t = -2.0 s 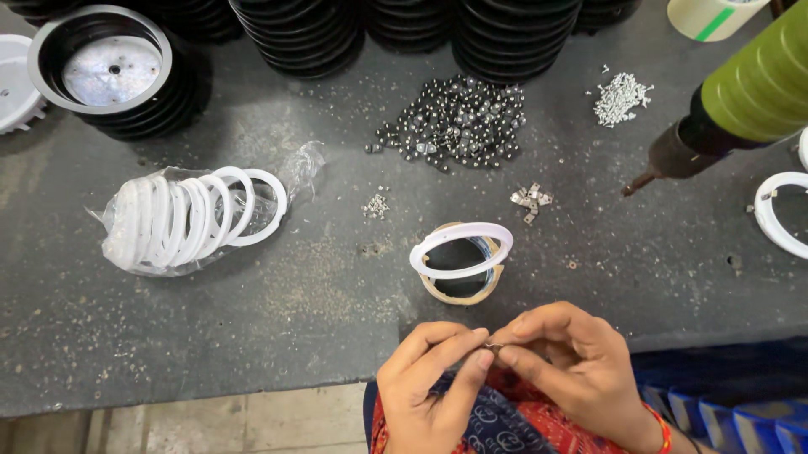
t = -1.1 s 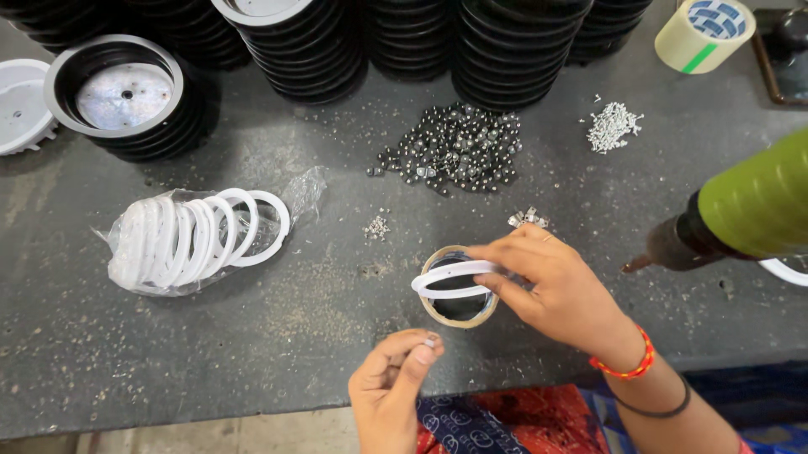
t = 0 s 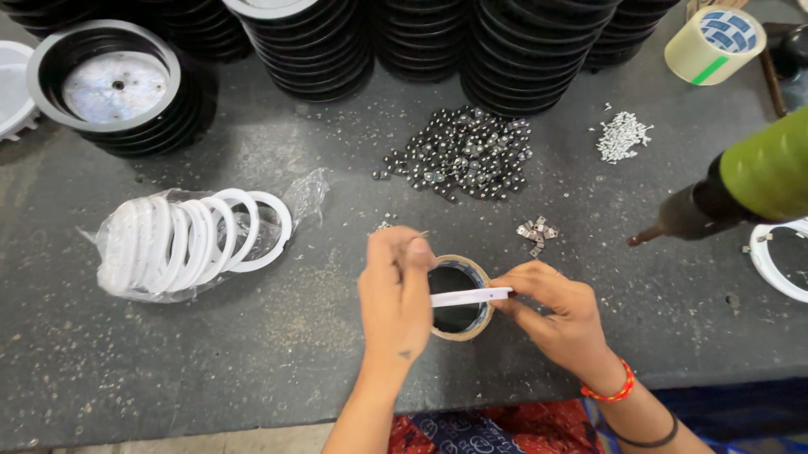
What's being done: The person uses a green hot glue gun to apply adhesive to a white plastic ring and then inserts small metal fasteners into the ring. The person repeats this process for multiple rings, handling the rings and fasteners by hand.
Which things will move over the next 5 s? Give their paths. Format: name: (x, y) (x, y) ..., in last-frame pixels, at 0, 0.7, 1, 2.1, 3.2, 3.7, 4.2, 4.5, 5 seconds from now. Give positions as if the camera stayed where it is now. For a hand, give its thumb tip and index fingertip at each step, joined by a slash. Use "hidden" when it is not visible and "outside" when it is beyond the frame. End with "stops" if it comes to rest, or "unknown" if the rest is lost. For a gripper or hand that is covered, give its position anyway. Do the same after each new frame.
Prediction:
small metal clip: (423, 235) (422, 217) (440, 238) (500, 308) (502, 305) (497, 303) stops
left hand: (417, 245)/(417, 243) (411, 222)/(412, 225) (449, 315)/(453, 307) (488, 317)/(495, 311) (492, 314)/(495, 313) (488, 314)/(493, 312) stops
right hand: (499, 304)/(492, 283) (496, 313)/(504, 292) (499, 322)/(511, 290) (510, 321)/(513, 300) (518, 239)/(512, 225) (402, 213)/(401, 208) (404, 216)/(406, 210) (513, 266)/(514, 261) (500, 307)/(506, 299)

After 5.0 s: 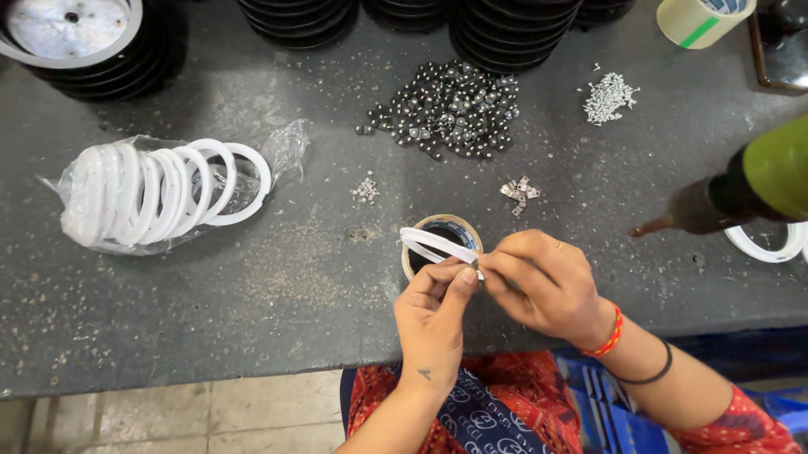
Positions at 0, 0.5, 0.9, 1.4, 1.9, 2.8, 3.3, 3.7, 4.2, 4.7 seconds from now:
white plastic ring: (441, 250) (439, 249) (440, 246) (448, 251) (447, 249) (445, 249) (449, 250) (464, 253) (473, 246) (450, 246)
green electric screwdriver: (760, 179) (760, 179) (760, 179) (760, 179) (687, 200) (680, 219) (682, 187) (699, 182) (670, 98) outside
small metal clip: (473, 265) (472, 263) (470, 261) (475, 262) (476, 259) (477, 259) (480, 256) (488, 247) (493, 240) hidden
left hand: (467, 275)/(470, 272) (465, 274)/(467, 271) (463, 272)/(468, 270) (467, 273)/(472, 270) (469, 269)/(473, 267) (472, 267)/(477, 265) (423, 244)/(421, 236) (475, 193)/(456, 225) (471, 189)/(453, 218) (381, 212)/(404, 254)
right hand: (482, 266)/(490, 257) (485, 276)/(485, 265) (512, 294)/(485, 263) (521, 286)/(515, 265) (694, 188)/(723, 162) (557, 223)/(604, 191) (555, 208)/(602, 180) (556, 217)/(606, 178) (579, 185)/(586, 129) (510, 270)/(513, 231)

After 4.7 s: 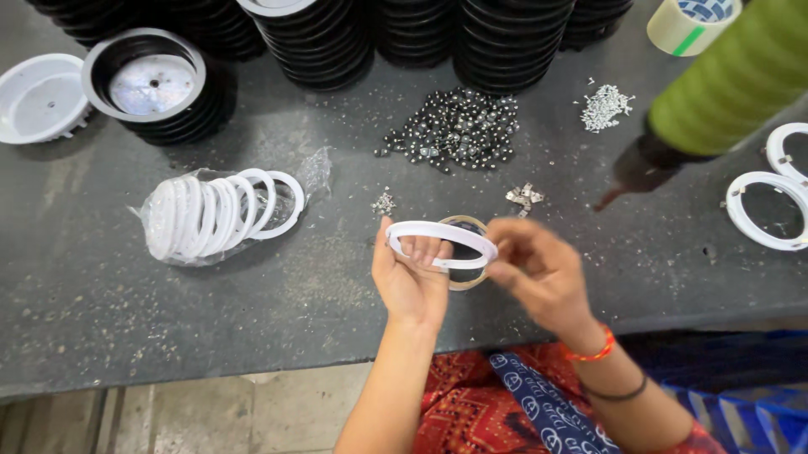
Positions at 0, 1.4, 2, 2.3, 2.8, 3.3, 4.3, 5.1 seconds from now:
white plastic ring: (441, 245) (450, 241) (462, 236) (459, 240) (458, 243) (459, 242) (453, 252) (453, 252)
small metal clip: hidden hidden hidden hidden hidden hidden (484, 304) (465, 285)
left hand: (382, 219)/(403, 254) (405, 256)/(403, 239) (425, 251)/(416, 231) (425, 248)/(418, 231) (422, 251)/(414, 233) (419, 253)/(409, 232) (479, 318)/(488, 317) (458, 299)/(461, 294)
right hand: (494, 264)/(495, 230) (475, 260)/(484, 227) (495, 256)/(496, 233) (509, 252)/(504, 231) (550, 202)/(545, 192) (548, 205)/(548, 198) (498, 302)/(493, 296) (491, 276)/(495, 248)

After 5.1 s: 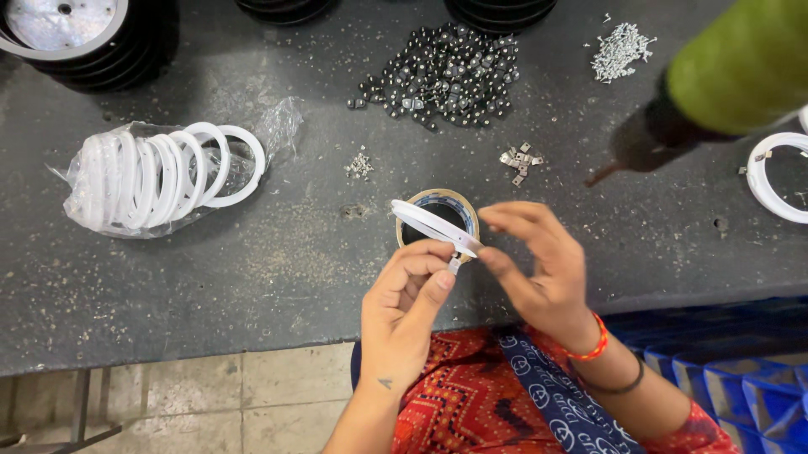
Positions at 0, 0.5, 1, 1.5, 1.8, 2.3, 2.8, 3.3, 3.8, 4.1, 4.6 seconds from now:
small metal clip: (454, 262) (458, 239) (459, 236) (458, 238) (459, 239) (462, 240) (463, 237) (469, 238) (470, 234) (471, 231) (473, 227)
tiny silver screw: hidden hidden hidden hidden hidden hidden (496, 213) (473, 232) (476, 227) (478, 225) (481, 220)
left hand: (445, 278)/(449, 272) (449, 248)/(453, 245) (452, 246)/(455, 244) (454, 246)/(456, 247) (455, 250)/(456, 250) (457, 250)/(458, 249) (459, 246)/(459, 248) (462, 245)/(462, 247) (459, 243)/(462, 243) (465, 241)/(465, 241) (465, 236)/(466, 239)
right hand: (484, 251)/(491, 220) (465, 250)/(466, 227) (469, 246)/(475, 219) (444, 150)/(442, 142) (384, 157)/(378, 149) (363, 146)/(363, 140) (507, 206)/(507, 199) (491, 243)/(482, 227) (490, 246)/(473, 230) (495, 238)/(480, 222) (493, 224)/(484, 211)

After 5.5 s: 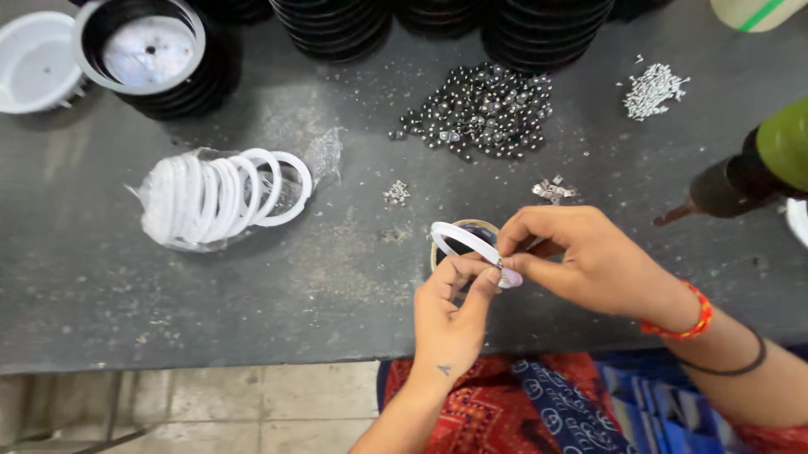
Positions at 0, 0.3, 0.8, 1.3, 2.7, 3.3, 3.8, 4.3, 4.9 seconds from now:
green electric screwdriver: (764, 164) (764, 164) (764, 164) (764, 164) (764, 164) (764, 164) (760, 156) (717, 185) (699, 206)
small metal clip: (499, 265) (491, 265) (494, 261) (492, 258) (495, 247) (497, 251) (498, 251) (500, 251) hidden
tiny silver screw: (501, 261) (494, 261) (497, 259) (496, 255) (499, 244) (498, 249) (499, 249) (503, 250) hidden
left hand: (490, 273)/(493, 276) (486, 271)/(487, 275) (488, 270)/(490, 273) (485, 266)/(489, 268) (490, 255)/(497, 258) (488, 258)/(494, 261) stops
right hand: (508, 264)/(500, 257) (503, 263)/(503, 255) (504, 263)/(505, 255) (506, 259)/(505, 250) (509, 250)/(508, 243) (734, 229)/(777, 215) (658, 163)/(688, 151) (636, 178)/(661, 169) (555, 206)/(593, 176)

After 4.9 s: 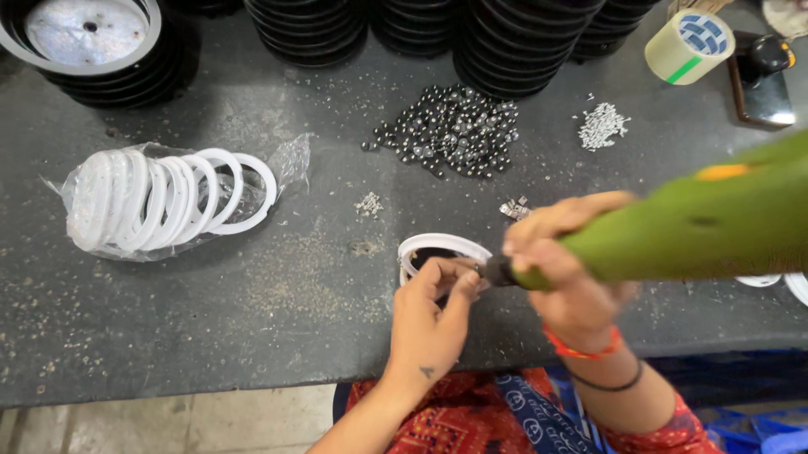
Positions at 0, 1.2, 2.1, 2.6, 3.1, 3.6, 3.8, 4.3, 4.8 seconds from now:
white plastic ring: (444, 256) (471, 258) (445, 276) (462, 275) (472, 278) (473, 279) (473, 279) (465, 275) (467, 272)
green electric screwdriver: (675, 227) (751, 211) (702, 118) stops
small metal clip: hidden (446, 247) (394, 235) (393, 271) (488, 301) (486, 297) (488, 296) (488, 299) (490, 306)
left hand: (468, 271)/(467, 274) (434, 262)/(435, 262) (386, 239)/(394, 241) (389, 285)/(392, 284) (483, 309)/(483, 307) (482, 306)/(484, 306) (483, 305)/(485, 304) (483, 304)/(484, 303) (486, 316)/(492, 314)
right hand: (542, 224)/(581, 196) (786, 215)/(765, 174) (479, 264)/(473, 287) (468, 303)/(479, 262) (491, 312)/(494, 276) (490, 315)/(493, 285) (494, 318)/(496, 284) (504, 313)/(501, 295) (505, 319)/(503, 305)

